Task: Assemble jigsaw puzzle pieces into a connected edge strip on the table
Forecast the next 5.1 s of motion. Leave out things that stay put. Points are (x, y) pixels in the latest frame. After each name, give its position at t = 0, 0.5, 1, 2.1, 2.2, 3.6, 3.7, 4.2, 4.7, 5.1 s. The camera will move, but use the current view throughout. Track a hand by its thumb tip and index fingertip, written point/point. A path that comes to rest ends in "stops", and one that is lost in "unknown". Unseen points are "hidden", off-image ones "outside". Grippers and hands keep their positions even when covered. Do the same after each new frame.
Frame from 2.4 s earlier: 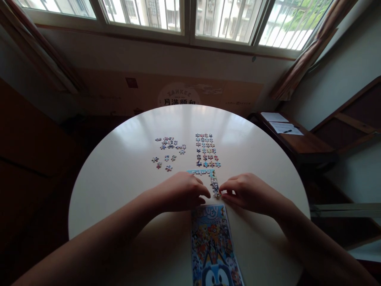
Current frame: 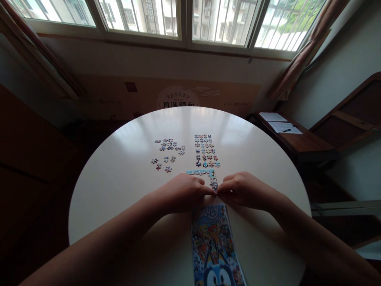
left hand: (204, 197)/(216, 197) (202, 196)/(215, 194) (202, 195)/(213, 194) (194, 202)/(180, 206) (189, 195)/(176, 200) (189, 185)/(174, 191) (189, 177)/(176, 184) (179, 152)/(171, 162) (164, 140)/(163, 159) (153, 139)/(156, 155)
right hand: (221, 196)/(221, 200) (221, 194)/(218, 196) (220, 193)/(217, 195) (218, 193)/(212, 184) (218, 192)/(213, 183) (225, 175)/(230, 179) (227, 171)/(233, 177) (251, 142)/(248, 165) (241, 132)/(242, 149) (247, 141)/(254, 153)

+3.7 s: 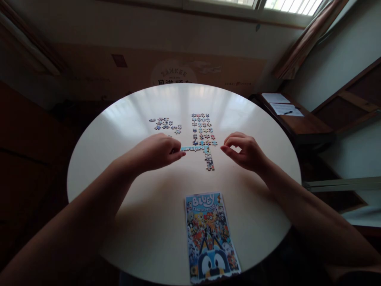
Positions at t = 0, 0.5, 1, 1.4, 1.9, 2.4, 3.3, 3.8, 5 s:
left hand: (183, 156)/(171, 162) (172, 130)/(164, 140) (155, 117)/(155, 136) (143, 114)/(147, 132) (125, 110)/(128, 114) (123, 121)/(125, 116) (145, 134)/(152, 134) (148, 138)/(151, 139) (125, 118)/(137, 111)
right hand: (222, 149)/(228, 155) (249, 118)/(243, 143) (239, 108)/(239, 127) (245, 118)/(251, 131) (240, 124)/(246, 132) (239, 121)/(246, 130) (243, 121)/(249, 131) (243, 120)/(249, 131) (238, 118)/(241, 128)

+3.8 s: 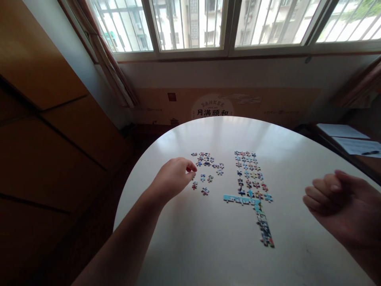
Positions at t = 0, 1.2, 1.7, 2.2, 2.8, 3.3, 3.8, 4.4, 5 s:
left hand: (194, 173)/(197, 175) (180, 155)/(192, 150) (181, 153)/(191, 153) (176, 150)/(188, 149) (181, 152)/(186, 152) (178, 158)/(189, 161) (175, 151)/(179, 153) (180, 150)/(180, 152) (182, 149)/(179, 152)
right hand: (328, 177)/(341, 195) (319, 171)/(327, 189) (317, 172)/(325, 190) (331, 165)/(339, 188) (343, 163)/(343, 187) (339, 170)/(337, 192) (330, 177)/(332, 204) (332, 178)/(340, 205) (327, 174)/(334, 202)

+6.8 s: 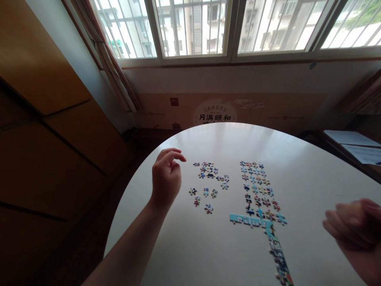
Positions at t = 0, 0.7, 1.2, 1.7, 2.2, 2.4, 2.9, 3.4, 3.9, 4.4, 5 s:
left hand: (174, 166)/(185, 164) (179, 165)/(187, 168) (184, 167)/(192, 172) (186, 171)/(195, 174) (199, 176)/(207, 179) (207, 183)/(211, 182) (218, 197)/(214, 193) (211, 192)/(220, 188) (215, 194)/(218, 192) (221, 194)/(221, 192) (223, 196)/(217, 192)
right hand: (352, 197)/(364, 230) (351, 198)/(366, 228) (353, 198)/(366, 228) (351, 199)/(366, 228) (348, 200)/(363, 227) (348, 199)/(363, 226) (349, 199)/(361, 227) (346, 197)/(357, 226) (346, 196)/(355, 224) (358, 186)/(361, 215) (361, 188)/(358, 215)

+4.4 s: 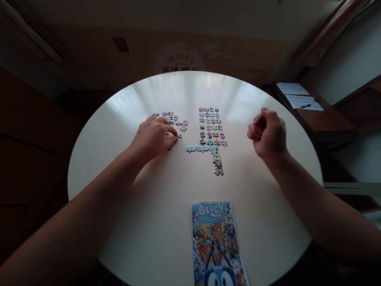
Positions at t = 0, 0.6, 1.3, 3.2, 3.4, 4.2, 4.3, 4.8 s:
right hand: (262, 104)/(261, 126) (264, 105)/(260, 127) (261, 107)/(258, 127) (254, 128)/(251, 150) (254, 126)/(250, 149) (250, 119)/(248, 138) (250, 119)/(248, 137) (249, 118)/(247, 134)

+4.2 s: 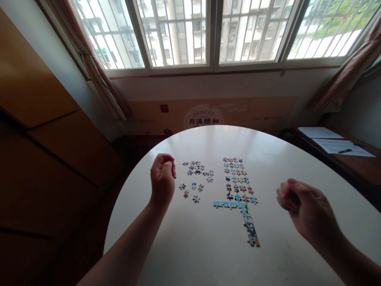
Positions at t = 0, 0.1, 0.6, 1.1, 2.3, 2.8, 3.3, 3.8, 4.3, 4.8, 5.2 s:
small multicolored jigsaw piece: (192, 167) (192, 167) (192, 167) (192, 167) (192, 167) (192, 167) (192, 167) (190, 167) (188, 168) (175, 173) (175, 176)
left hand: (171, 165)/(173, 163) (174, 164)/(175, 163) (188, 168)/(193, 168) (203, 175)/(205, 172) (161, 159)/(169, 159) (159, 161)/(167, 162) (163, 160)/(169, 161) (177, 171)/(188, 168) (178, 173)/(187, 168) (176, 173)/(179, 172) (176, 175)/(174, 176)
right hand: (286, 180)/(288, 200) (285, 179)/(288, 199) (284, 178)/(285, 195) (287, 174)/(286, 193) (282, 179)/(286, 199) (283, 180)/(290, 202) (282, 180)/(288, 201) (280, 179)/(291, 200) (280, 177)/(283, 195) (279, 177)/(283, 194) (279, 175)/(280, 192)

